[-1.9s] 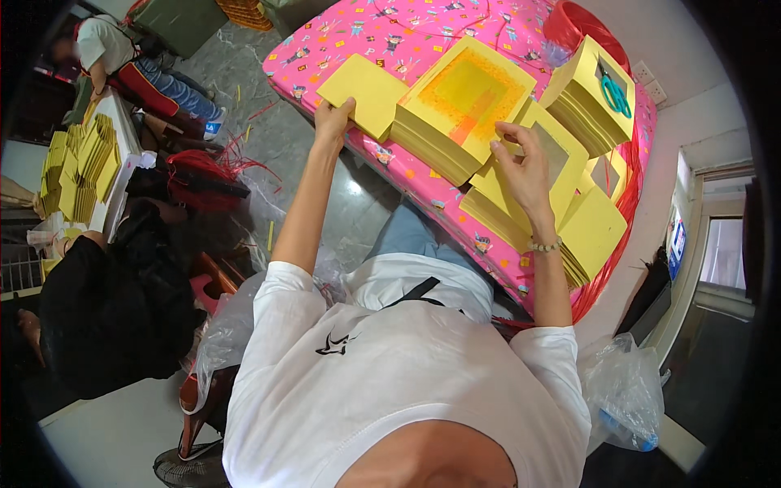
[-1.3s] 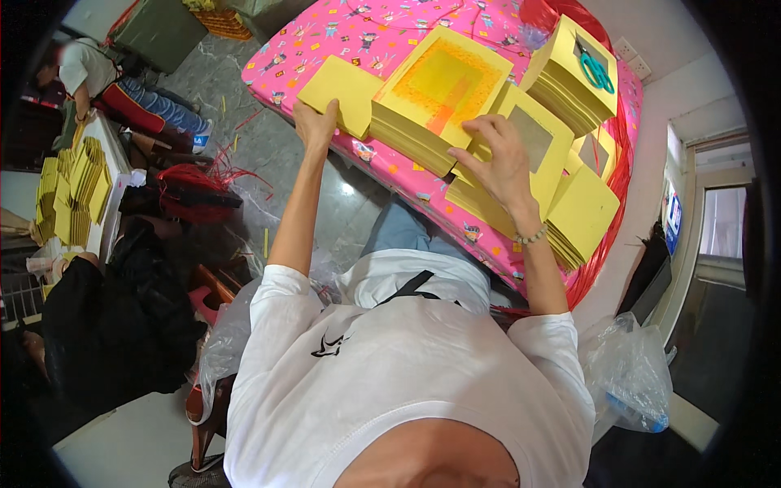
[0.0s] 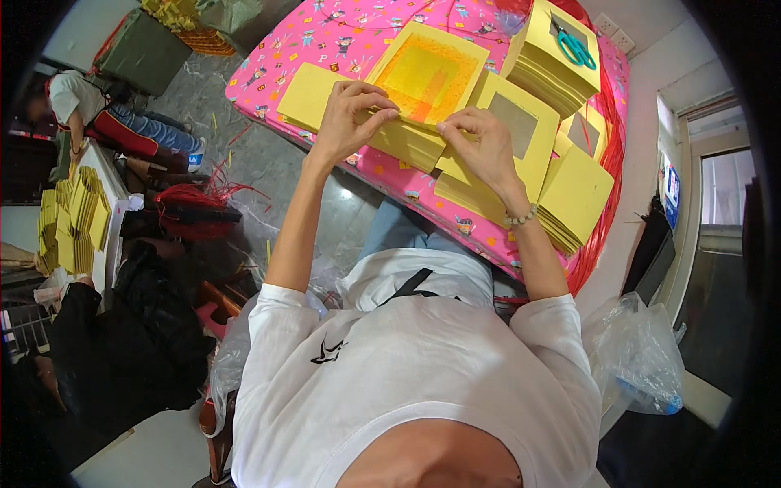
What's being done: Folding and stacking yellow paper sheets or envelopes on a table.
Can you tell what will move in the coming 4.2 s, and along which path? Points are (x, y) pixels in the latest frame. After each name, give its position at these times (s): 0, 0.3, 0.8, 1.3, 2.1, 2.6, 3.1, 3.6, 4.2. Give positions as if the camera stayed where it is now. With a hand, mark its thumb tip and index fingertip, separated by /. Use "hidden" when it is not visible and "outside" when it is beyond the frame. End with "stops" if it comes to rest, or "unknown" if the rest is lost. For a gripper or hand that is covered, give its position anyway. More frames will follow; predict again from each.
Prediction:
yellow paper bundle with gold print: (428, 74) (429, 73) (433, 68) (440, 69) (446, 78) (458, 91) (458, 96) (467, 103) (461, 105)
left hand: (394, 114)/(391, 108) (393, 116)/(389, 109) (400, 109)/(403, 96) (397, 89)/(405, 78) (424, 68)/(425, 55) (431, 66)/(440, 63) (430, 78)/(434, 71) (445, 98)/(445, 77) (439, 86)/(441, 78)
right hand: (444, 128)/(449, 129) (445, 128)/(449, 127) (444, 118)/(449, 120) (453, 104)/(494, 60) (452, 95)/(459, 68) (476, 96)/(467, 82) (469, 107)/(467, 83) (479, 113)/(475, 92) (478, 94)/(468, 90)

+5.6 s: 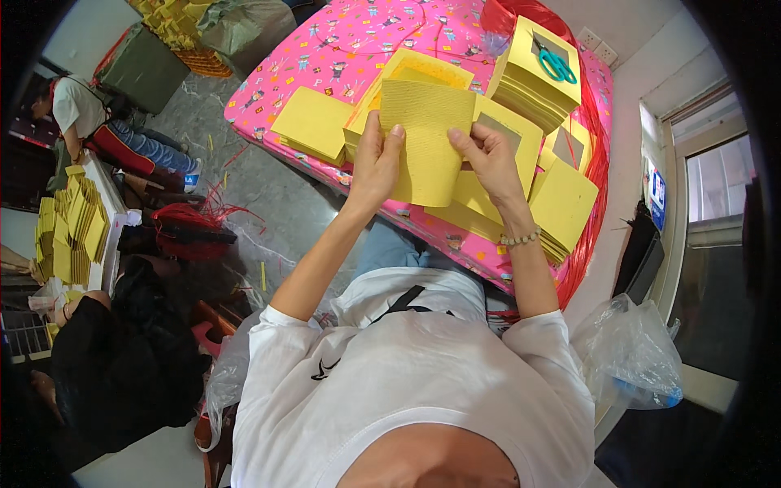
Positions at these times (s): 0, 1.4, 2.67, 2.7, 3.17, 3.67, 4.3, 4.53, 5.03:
yellow paper bundle with gold print: (423, 140) (350, 111) (316, 121) (317, 121) (301, 115) stops
left hand: (401, 126)/(400, 113) (332, 109)/(332, 95) (316, 129)/(304, 129) (317, 129)/(303, 129) (316, 122)/(292, 108) (377, 137)/(374, 123) stops
right hand: (452, 131)/(444, 132) (412, 140)/(409, 136) (427, 151)/(435, 126) (426, 153)/(434, 126) (423, 153)/(427, 150) (424, 146)/(428, 146) stops

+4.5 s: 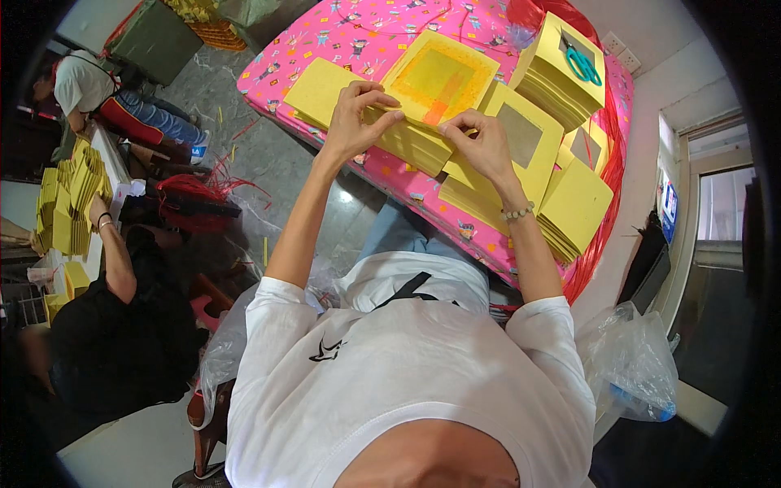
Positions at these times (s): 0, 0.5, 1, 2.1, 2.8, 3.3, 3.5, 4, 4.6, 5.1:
yellow paper bundle with gold print: (438, 79) (438, 79) (440, 80) (444, 70) (442, 77) (440, 75) (447, 70) (456, 81) (462, 80) (461, 89)
left hand: (398, 115)/(393, 103) (398, 115)/(392, 104) (405, 121)/(394, 101) (381, 75)/(388, 67) (379, 76)/(387, 68) (375, 76)/(381, 68) (380, 75)/(387, 65) (427, 84)/(418, 49) (439, 88)/(435, 68) (434, 60)/(440, 64)
right hand: (444, 128)/(448, 129) (442, 130)/(448, 131) (443, 132)/(448, 130) outside outside (453, 205)/(453, 156) (466, 114)/(524, 81) (439, 129)/(454, 81) (451, 121)/(468, 83) (473, 100)/(471, 84)

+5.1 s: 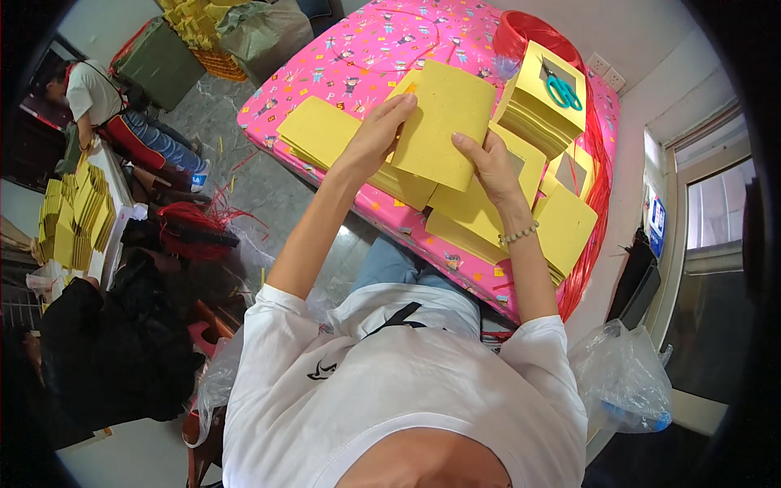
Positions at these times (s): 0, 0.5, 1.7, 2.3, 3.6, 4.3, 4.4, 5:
yellow paper bundle with gold print: (443, 126) (440, 133) (452, 150) (445, 160) (398, 185) (346, 178) (324, 176) (196, 182)
left hand: (417, 100)/(424, 102) (423, 103)/(433, 105) (425, 140)/(433, 131) (415, 142)/(421, 132) (372, 159)/(379, 151) (325, 162)/(332, 155) (313, 163)/(321, 153) (293, 137)/(293, 121)
right hand: (454, 137)/(453, 120) (466, 135)/(453, 130) (464, 164)/(465, 141) (464, 153)/(458, 141) (426, 179)/(420, 178) (390, 199)/(392, 199) (387, 192)/(390, 197) (392, 153)/(387, 143)

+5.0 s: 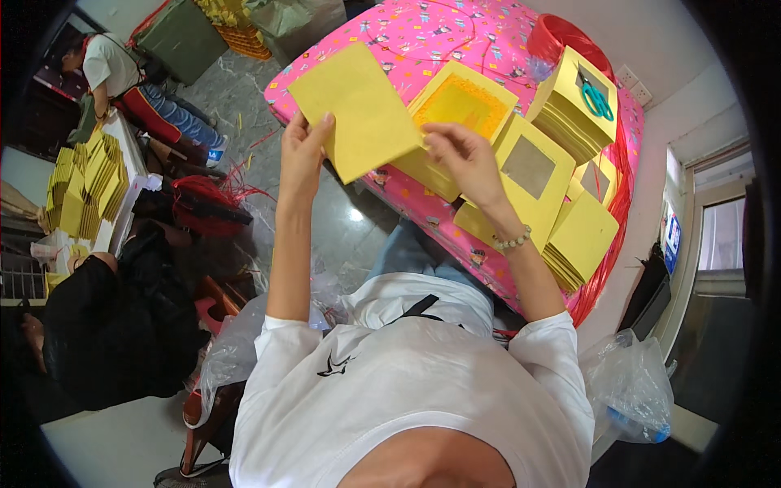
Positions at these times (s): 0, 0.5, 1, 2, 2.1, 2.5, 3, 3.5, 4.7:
left hand: (329, 114)/(329, 99) (341, 102)/(338, 97) (348, 116)/(345, 114) (338, 121)/(302, 124) (332, 123)/(296, 120) (413, 142)/(405, 118) (404, 133)/(403, 122) (407, 135)/(406, 124) (439, 115)/(429, 82)
right hand: (431, 141)/(424, 130) (464, 139)/(466, 129) (465, 139)/(466, 131) (459, 163)/(466, 163) (458, 161)/(463, 160) (462, 157)/(466, 159) (463, 157)/(466, 159) (463, 155)/(467, 159) (462, 145)/(485, 102)

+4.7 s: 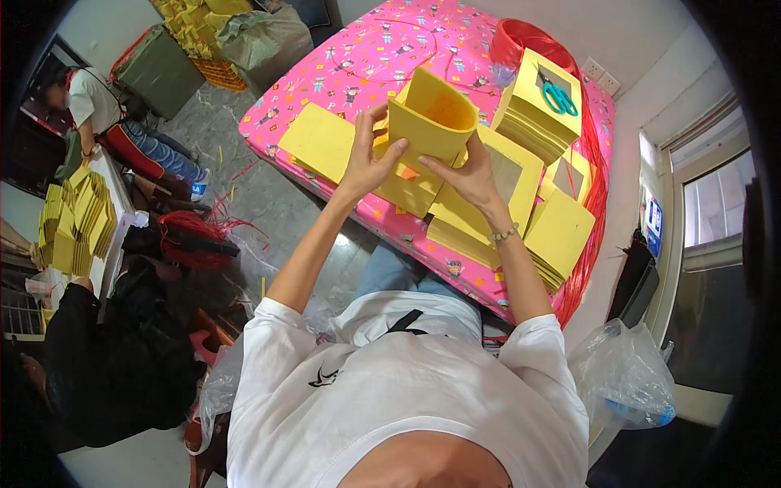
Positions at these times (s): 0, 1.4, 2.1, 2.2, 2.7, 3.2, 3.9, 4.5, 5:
yellow paper bundle with gold print: (430, 124) (436, 153) (439, 167) (439, 170) (416, 180) (406, 183) (346, 172) (315, 129) (326, 140)
left hand: (402, 135)/(390, 104) (413, 132)/(423, 129) (420, 157)/(417, 140) (419, 160)/(417, 144) (398, 168)/(397, 149) (386, 173)/(383, 150) (326, 174)/(321, 161) (299, 130)/(292, 127) (316, 142)/(308, 140)
right hand: (425, 161)/(445, 117) (441, 163)/(442, 146) (455, 154)/(447, 147) (465, 148)/(454, 141) (451, 159)/(442, 155) (429, 181)/(424, 182) (392, 196)/(393, 197) (347, 118)/(351, 106) (363, 126)/(362, 117)

